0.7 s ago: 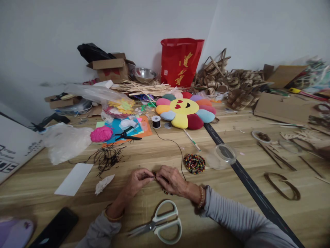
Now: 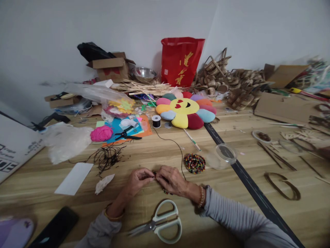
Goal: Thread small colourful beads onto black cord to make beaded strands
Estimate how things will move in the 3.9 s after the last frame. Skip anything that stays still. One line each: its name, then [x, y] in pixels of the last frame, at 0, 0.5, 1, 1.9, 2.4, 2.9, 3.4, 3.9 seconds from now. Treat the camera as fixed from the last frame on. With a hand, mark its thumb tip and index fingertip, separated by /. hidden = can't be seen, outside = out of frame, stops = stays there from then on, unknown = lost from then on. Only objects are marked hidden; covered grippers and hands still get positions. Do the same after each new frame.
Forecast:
colourful beaded strand: [163, 186] [162, 185] [162, 185] [163, 184] [158, 177] stops

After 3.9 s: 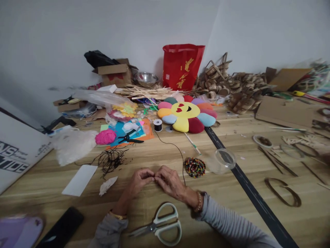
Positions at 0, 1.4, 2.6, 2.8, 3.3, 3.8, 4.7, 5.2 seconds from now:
right hand: [157, 178]/[157, 181] [157, 180]/[157, 183] [155, 183]/[157, 183] [155, 183]/[157, 183] [155, 183]/[155, 182] [159, 183]/[165, 188] [157, 179]/[156, 182] [159, 176]/[159, 179]

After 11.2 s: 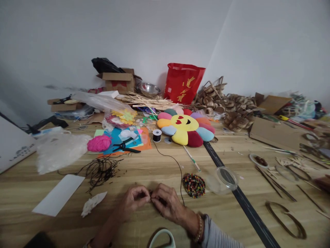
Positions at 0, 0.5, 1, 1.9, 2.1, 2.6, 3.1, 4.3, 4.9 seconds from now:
colourful beaded strand: [154, 200] [158, 207] [160, 209] [160, 208] [160, 208] [160, 208] [160, 208] [160, 205] [159, 204]

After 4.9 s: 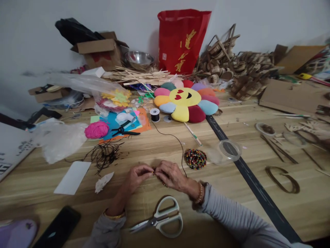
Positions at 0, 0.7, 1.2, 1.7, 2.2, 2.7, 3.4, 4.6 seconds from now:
colourful beaded strand: [161, 179] [161, 180] [160, 180] [160, 181] [162, 183] [163, 185] [161, 180] [166, 186]
right hand: [157, 173]/[157, 175] [157, 173]/[157, 176] [157, 174]/[157, 176] [156, 174]/[157, 177] [155, 176]/[155, 176] [154, 180]/[156, 178] [163, 187]/[163, 188] [153, 175]/[155, 176]

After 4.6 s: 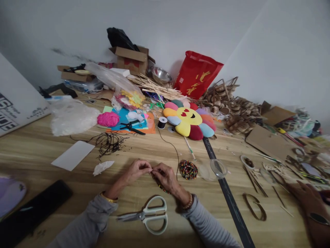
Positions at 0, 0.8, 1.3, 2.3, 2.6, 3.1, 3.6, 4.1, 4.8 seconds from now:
colourful beaded strand: [161, 185] [162, 181] [164, 182] [163, 183] [163, 185] [163, 185] [162, 182] [155, 176] [154, 175]
left hand: [152, 170]/[151, 172] [150, 168]/[156, 164] [152, 173]/[159, 170] [147, 167]/[148, 169] [145, 171]/[146, 173] [146, 172]/[146, 176] [148, 167]/[148, 167] [149, 170]/[149, 168] [150, 170]/[149, 169]
right hand: [153, 172]/[153, 174] [159, 167]/[157, 168] [160, 164]/[159, 166] [159, 164]/[158, 167] [159, 165]/[158, 167] [159, 165]/[158, 168] [159, 167]/[156, 169] [156, 170]/[153, 172] [154, 170]/[152, 172]

